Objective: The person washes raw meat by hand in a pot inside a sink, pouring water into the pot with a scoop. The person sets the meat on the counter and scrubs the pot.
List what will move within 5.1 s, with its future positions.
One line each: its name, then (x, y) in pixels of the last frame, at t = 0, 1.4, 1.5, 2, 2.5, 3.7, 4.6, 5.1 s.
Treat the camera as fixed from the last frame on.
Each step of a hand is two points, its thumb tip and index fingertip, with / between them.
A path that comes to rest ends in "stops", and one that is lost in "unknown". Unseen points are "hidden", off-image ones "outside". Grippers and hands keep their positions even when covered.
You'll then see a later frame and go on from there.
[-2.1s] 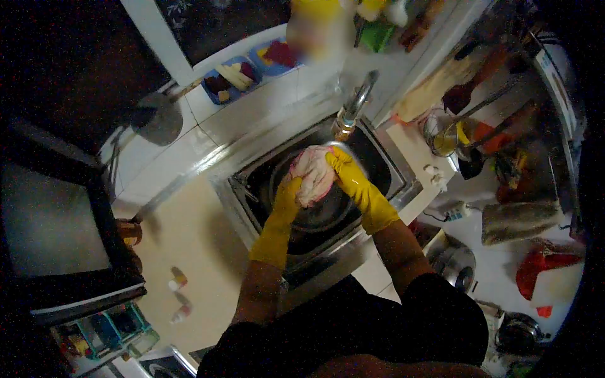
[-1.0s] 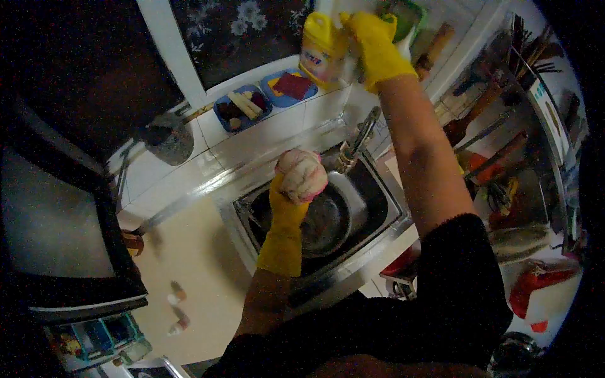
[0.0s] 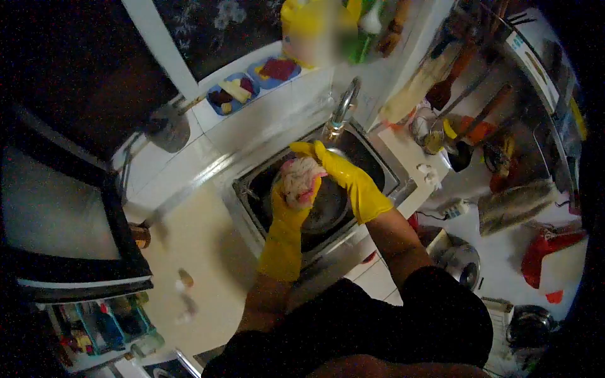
white dishcloth with pink trim: (301, 180) (308, 190) (313, 191) (308, 193) (317, 182) (315, 191) (307, 187) (314, 188)
left hand: (284, 173)/(292, 166) (298, 181)/(306, 174) (307, 180)/(314, 178) (305, 183)/(312, 186) (305, 182)/(307, 175) (309, 181)/(313, 181) (287, 183)/(285, 174) (299, 197)/(298, 184)
right hand: (311, 147)/(294, 150) (305, 171)/(312, 172) (307, 177)/(314, 180) (313, 179)/(317, 184) (327, 160)/(322, 167) (317, 162)/(314, 171) (326, 174)/(321, 161) (326, 159)/(323, 164)

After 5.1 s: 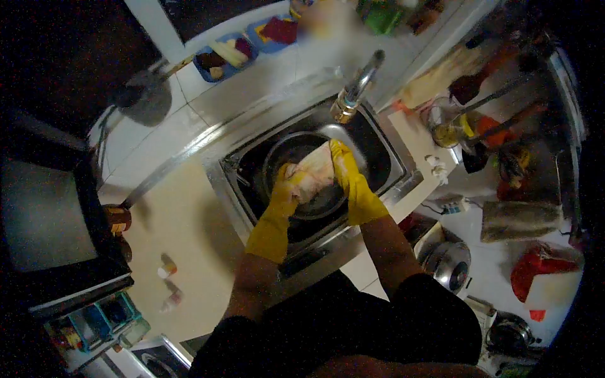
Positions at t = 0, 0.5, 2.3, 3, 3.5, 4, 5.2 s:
white dishcloth with pink trim: (314, 172) (303, 164) (332, 48) (293, 168) (298, 176) (304, 166) (294, 167)
left hand: (295, 183)/(295, 166) (324, 152)/(313, 151) (347, 29)/(354, 32) (288, 178)/(278, 155) (307, 167)/(307, 160) (303, 155)/(312, 151) (298, 154)/(307, 154)
right hand: (331, 141)/(326, 145) (335, 147)/(337, 131) (348, 5)/(328, 11) (306, 139)/(306, 135) (298, 160)/(301, 167) (304, 157)/(307, 157) (288, 168)/(293, 166)

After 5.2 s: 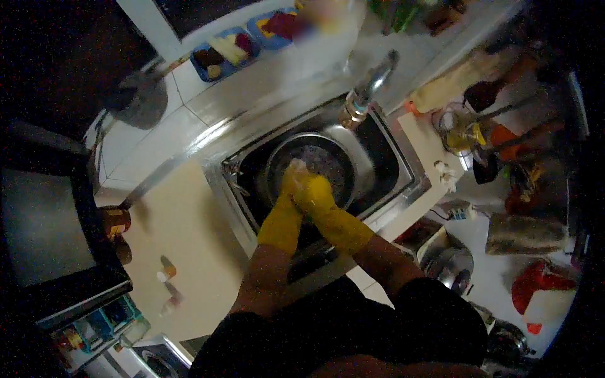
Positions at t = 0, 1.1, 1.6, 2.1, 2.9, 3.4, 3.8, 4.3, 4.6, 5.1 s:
white dishcloth with pink trim: (298, 170) (302, 177) (323, 166) (317, 178) (309, 184) (301, 185) (299, 182) (318, 175) (311, 182) (296, 184)
left hand: (302, 158)/(311, 158) (305, 177)/(314, 175) (306, 154)/(325, 152) (300, 170)/(308, 161) (296, 170)/(308, 164) (295, 172)/(304, 167) (300, 174)/(310, 167) (302, 183)/(301, 166) (295, 178)/(305, 164) (311, 166)/(318, 162)
right hand: (291, 169)/(296, 167) (308, 169)/(310, 168) (330, 144)/(328, 153) (329, 159)/(326, 153) (322, 180)/(308, 166) (310, 169)/(311, 161) (300, 177)/(297, 168) (338, 156)/(330, 155) (323, 160)/(321, 154) (305, 176)/(306, 176)

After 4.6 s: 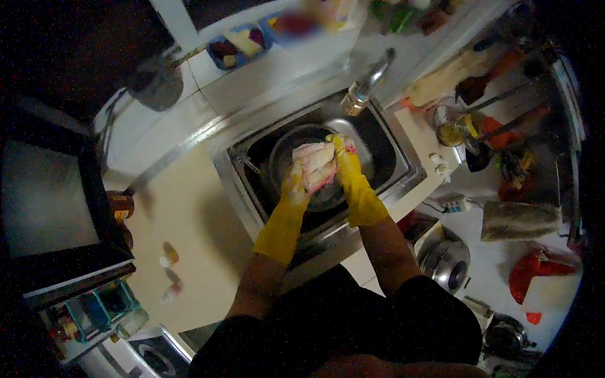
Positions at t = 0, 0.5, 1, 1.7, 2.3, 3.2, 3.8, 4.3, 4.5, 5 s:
white dishcloth with pink trim: (317, 164) (301, 169) (306, 167) (326, 163) (319, 176) (324, 172) (323, 163) (308, 169) (306, 162) (322, 169)
left hand: (303, 160)/(311, 148) (316, 151)/(322, 149) (319, 155)/(326, 155) (305, 150)/(311, 140) (306, 165)/(311, 151) (316, 163)/(318, 154) (304, 161)/(307, 147) (306, 161)/(313, 161) (311, 152)/(318, 151) (309, 155)/(323, 157)
right hand: (328, 145)/(326, 139) (309, 162)/(310, 163) (311, 163)/(312, 165) (359, 144)/(334, 146) (351, 165)/(320, 159) (350, 151)/(333, 149) (348, 146)/(342, 141) (308, 155)/(311, 158) (312, 154)/(314, 159) (317, 141)/(319, 147)

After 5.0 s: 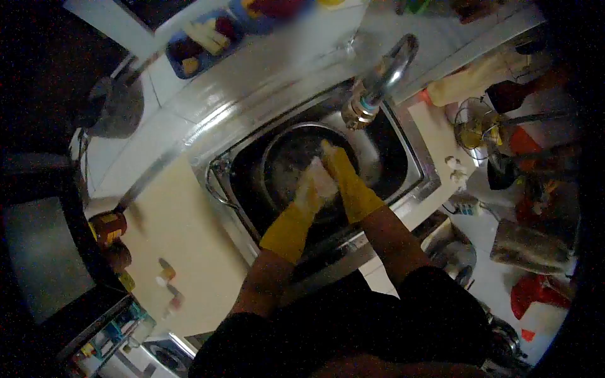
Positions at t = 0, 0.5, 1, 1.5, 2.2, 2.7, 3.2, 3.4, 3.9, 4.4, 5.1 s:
white dishcloth with pink trim: (320, 179) (321, 172) (300, 185) (316, 182) (312, 200) (305, 185) (303, 200) (304, 162) (304, 157) (279, 177) (302, 157)
left hand: (305, 164)/(321, 165) (302, 164)/(316, 159) (289, 174)/(304, 167) (307, 165)/(320, 159) (299, 198)/(308, 178) (288, 173)/(294, 167) (296, 186)/(303, 176) (294, 171)/(287, 161) (307, 163)/(299, 150) (287, 164)/(286, 159) (298, 165)/(294, 157)
right hand: (315, 145)/(318, 149) (333, 161)/(322, 157) (299, 182)/(302, 177) (313, 181)/(317, 178) (338, 182)/(322, 177) (306, 170)/(301, 175) (304, 179)/(307, 180) (322, 161)/(325, 149) (309, 164)/(305, 149) (281, 182)/(281, 174) (317, 146)/(321, 140)

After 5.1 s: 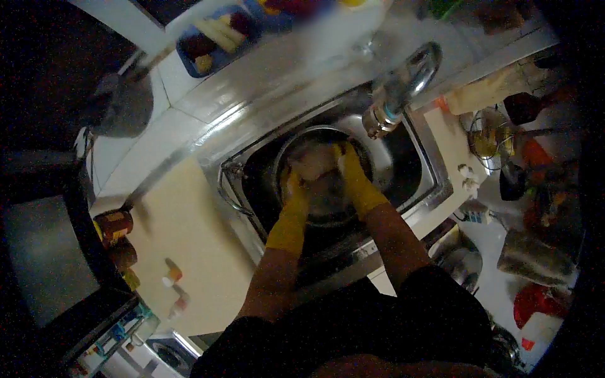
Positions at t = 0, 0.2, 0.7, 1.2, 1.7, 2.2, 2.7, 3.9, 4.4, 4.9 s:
white dishcloth with pink trim: (314, 161) (316, 159) (307, 157) (304, 178) (315, 177) (316, 179) (310, 199) (335, 193) (326, 210) (326, 190)
left hand: (310, 168)/(306, 160) (316, 171)/(310, 158) (310, 160)/(307, 153) (315, 176)/(315, 171) (316, 174)/(314, 172) (310, 164)/(314, 162) (311, 175)/(315, 170) (332, 184)/(336, 175) (326, 202)/(341, 193) (341, 192)/(343, 180)
right hand: (330, 150)/(334, 144) (320, 166)/(322, 145) (312, 162)/(315, 147) (297, 195)/(297, 189) (321, 174)/(321, 166) (320, 166)/(320, 163) (303, 188)/(305, 187) (335, 178)/(326, 175) (338, 218)/(315, 203) (328, 195)/(316, 183)

